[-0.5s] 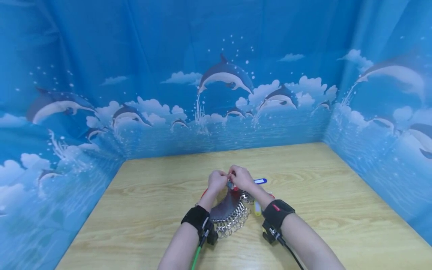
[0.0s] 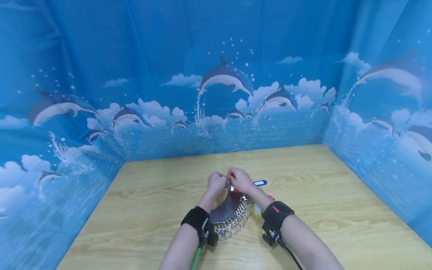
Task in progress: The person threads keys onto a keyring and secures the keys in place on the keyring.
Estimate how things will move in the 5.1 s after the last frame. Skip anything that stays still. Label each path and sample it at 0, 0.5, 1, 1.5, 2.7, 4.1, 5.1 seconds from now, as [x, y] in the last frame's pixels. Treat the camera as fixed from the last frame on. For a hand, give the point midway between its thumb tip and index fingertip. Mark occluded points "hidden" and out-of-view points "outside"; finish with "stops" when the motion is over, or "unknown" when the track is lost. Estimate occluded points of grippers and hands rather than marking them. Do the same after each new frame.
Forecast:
key with red and white tag: [234, 189] [234, 190] [234, 189] [234, 189] [235, 190] [242, 171] [243, 171]
left hand: [225, 182] [226, 182] [226, 181] [225, 181] [227, 179] [222, 184] [200, 164]
right hand: [228, 177] [229, 177] [228, 176] [228, 176] [228, 176] [242, 169] [260, 157]

